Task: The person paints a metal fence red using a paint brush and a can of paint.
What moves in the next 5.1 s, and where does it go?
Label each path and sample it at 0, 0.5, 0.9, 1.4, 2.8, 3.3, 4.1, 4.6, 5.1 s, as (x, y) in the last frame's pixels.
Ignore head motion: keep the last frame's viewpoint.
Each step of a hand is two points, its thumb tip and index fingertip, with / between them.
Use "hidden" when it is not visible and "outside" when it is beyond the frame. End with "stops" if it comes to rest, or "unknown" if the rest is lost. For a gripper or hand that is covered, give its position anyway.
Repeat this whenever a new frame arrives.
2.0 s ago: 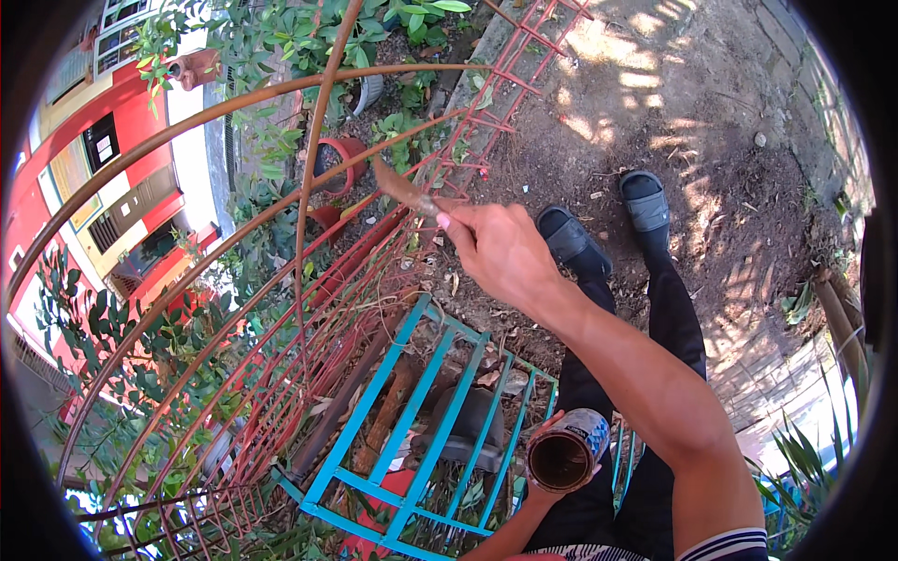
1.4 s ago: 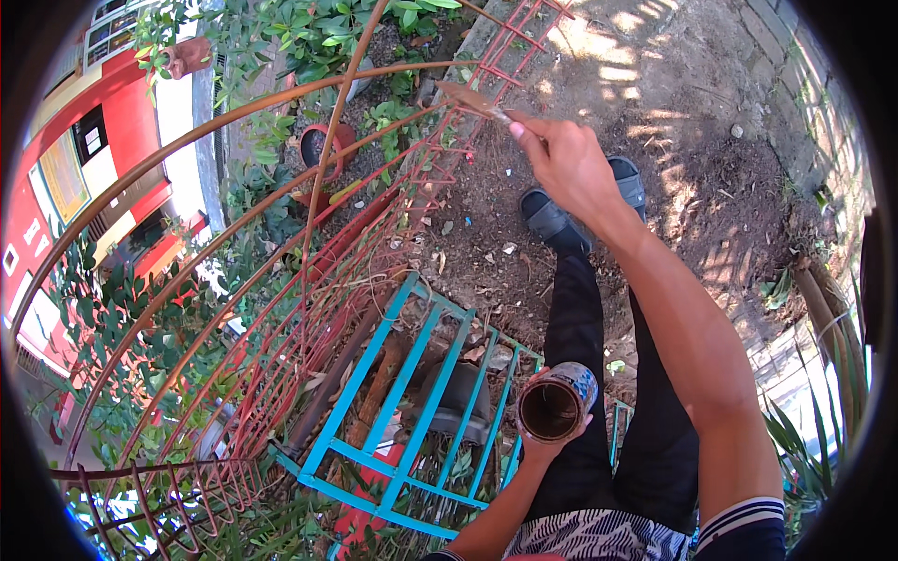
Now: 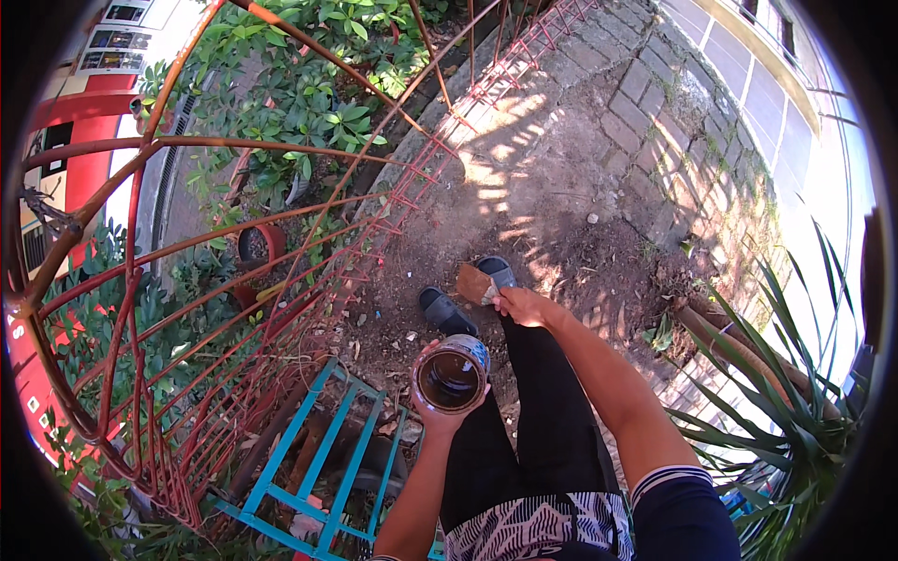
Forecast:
paint brush: (484, 290) (506, 278) (519, 267) (521, 257) hidden hidden (528, 297) (389, 359) (335, 260)
open paint can: (452, 376) (471, 359) (479, 371) (473, 373) (537, 408) (533, 402) (423, 494) (350, 477) (416, 458)
left hand: (489, 391)/(429, 350) (500, 373)/(436, 330) (512, 384)/(449, 344) (507, 393)/(435, 357) (571, 437)/(485, 382) (570, 437)/(483, 374) (454, 519)/(397, 470) (383, 494)/(341, 465) (449, 468)/(395, 447)
right hand: (491, 298)/(499, 309) (515, 296)/(523, 297) (528, 276)/(533, 286) (532, 258)/(540, 278) (595, 268)/(588, 256) (596, 269)/(587, 256) (533, 308)/(543, 319) (398, 371)/(396, 378) (344, 276)/(349, 283)

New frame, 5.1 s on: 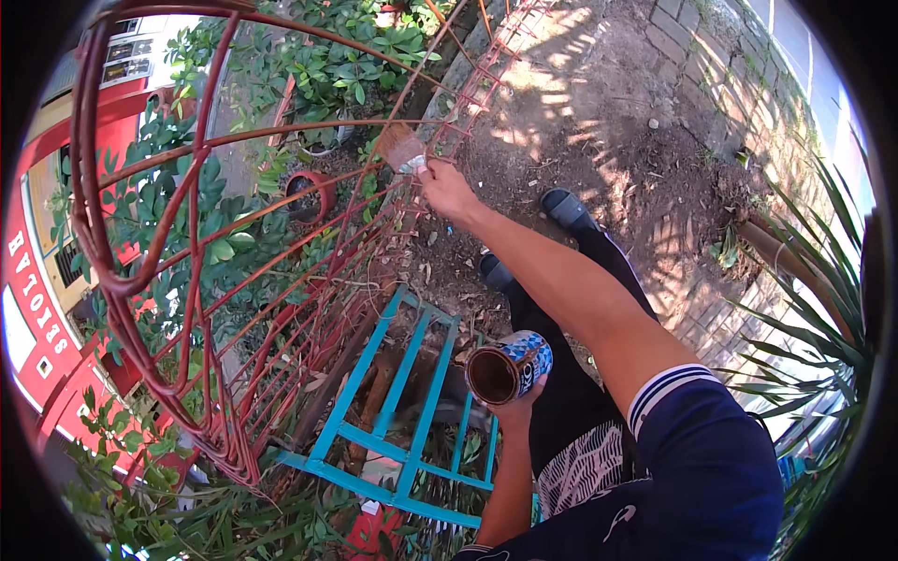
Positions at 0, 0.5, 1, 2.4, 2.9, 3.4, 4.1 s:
paint brush: (407, 157) (393, 213) (401, 172) (405, 176) (404, 179) (406, 187) (400, 164)
open paint can: (507, 369) (511, 387) (520, 386) (532, 390) (534, 389) (536, 386) (541, 385)
left hand: (542, 378)/(482, 358) (545, 392)/(501, 365) (552, 392)/(505, 365) (563, 391)/(525, 370) (564, 392)/(523, 368) (566, 389)/(528, 365) (570, 390)/(532, 366)
right hand: (419, 171)/(424, 181) (409, 213)/(415, 213) (419, 172)/(422, 179) (427, 171)/(433, 179) (421, 183)/(428, 190) (432, 192)/(436, 187) (422, 153)/(436, 167)

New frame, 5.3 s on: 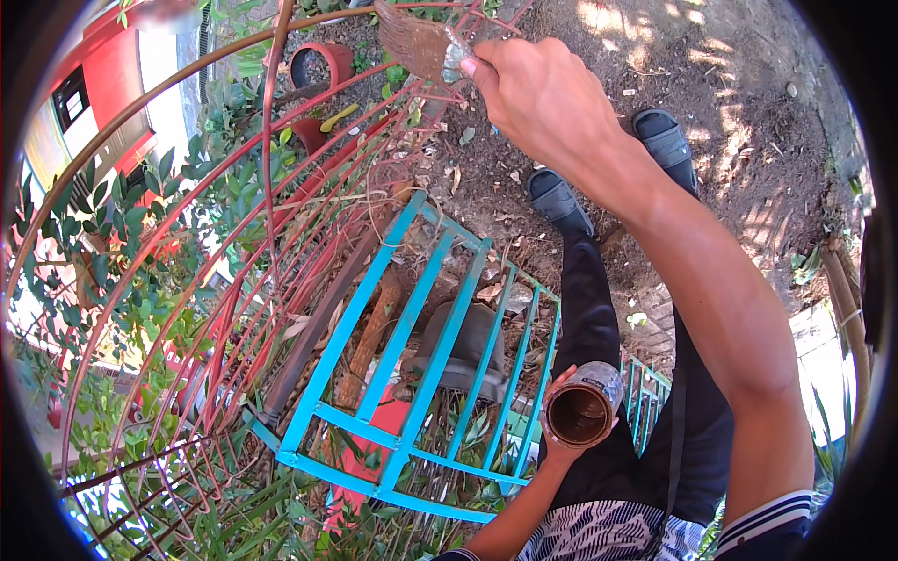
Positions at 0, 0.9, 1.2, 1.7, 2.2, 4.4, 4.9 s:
paint brush: (443, 53) hidden hidden (457, 40) hidden hidden hidden
right hand: (476, 67)/(499, 76) outside/(519, 7) (478, 6)/(499, 29) (495, 30)/(509, 42) outside (511, 50)/(524, 45) (526, 6)/(538, 9)

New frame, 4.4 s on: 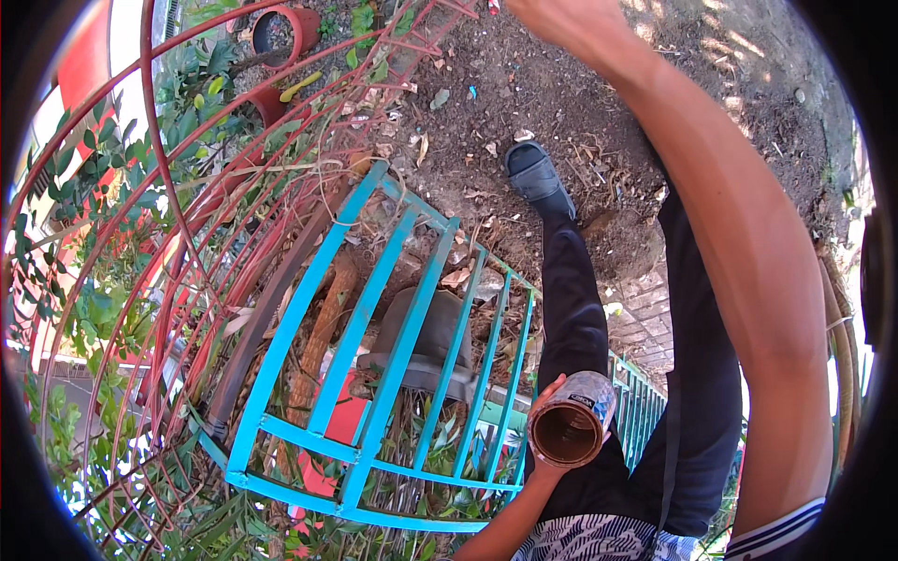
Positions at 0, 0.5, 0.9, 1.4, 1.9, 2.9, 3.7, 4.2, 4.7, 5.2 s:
paint brush: hidden hidden hidden outside outside (444, 20) outside (420, 4) (421, 8) outside
open paint can: (572, 422) (567, 421) (566, 422) (563, 421) (562, 419) (558, 420) stops
right hand: outside outside outside outside outside (466, 32)/(477, 47) outside (437, 15)/(453, 18) (443, 16)/(461, 18) outside

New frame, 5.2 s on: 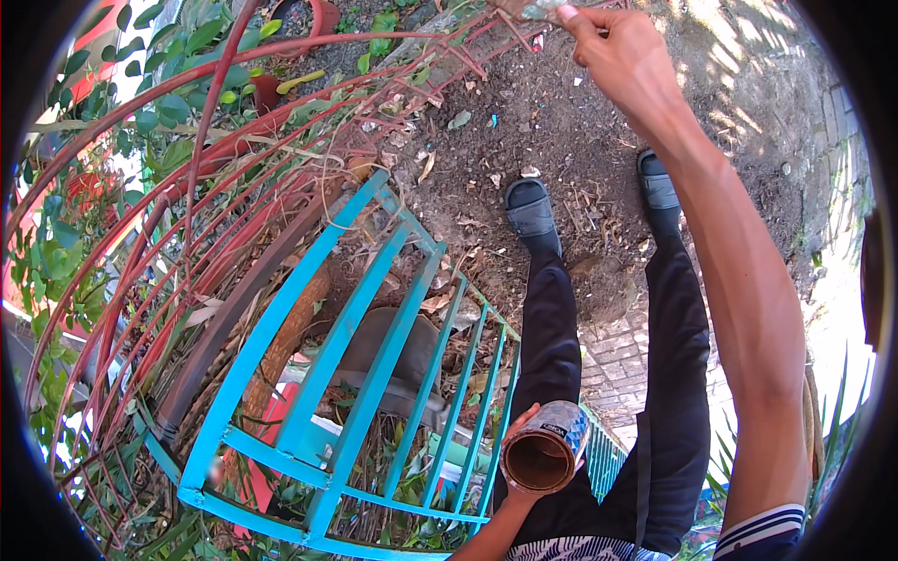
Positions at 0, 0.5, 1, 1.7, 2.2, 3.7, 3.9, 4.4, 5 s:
paint brush: (536, 8) (492, 41) (489, 24) (497, 48) outside outside outside (463, 54) (558, 53)
right hand: (560, 14)/(568, 30) (529, 48)/(532, 55) (529, 41)/(529, 56) (504, 62)/(502, 78) outside/(575, 7) (571, 8)/(556, 20) outside (511, 74)/(510, 80) (629, 89)/(612, 84)

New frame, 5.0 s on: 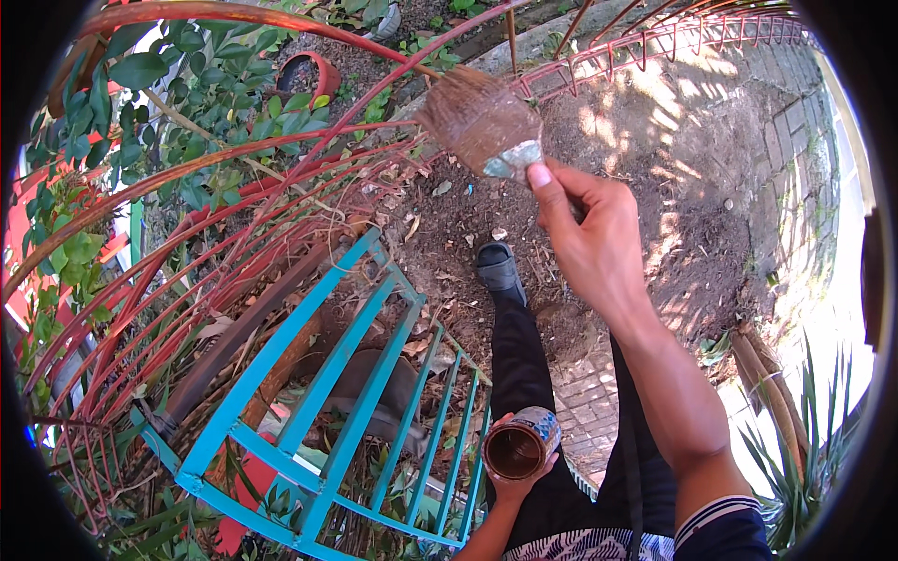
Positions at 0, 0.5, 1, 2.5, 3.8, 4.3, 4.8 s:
paint brush: (508, 147) (492, 93) (531, 113) (485, 45) (543, 97) (522, 136) (478, 129)
open paint can: (521, 445) (526, 446) (525, 446) (528, 431) (518, 425) (504, 361) (524, 360)
left hand: (561, 454)/(513, 422) (564, 455)/(517, 422) (564, 454)/(516, 420) (567, 442)/(515, 413) (554, 439)/(506, 408) (540, 382)/(491, 336) (564, 374)/(511, 332)
right hand: (542, 165)/(541, 161) (514, 119)/(513, 130) (560, 134)/(541, 173) (506, 83)/(524, 76) (591, 135)/(584, 125) (536, 157)/(533, 157) (491, 137)/(494, 146)

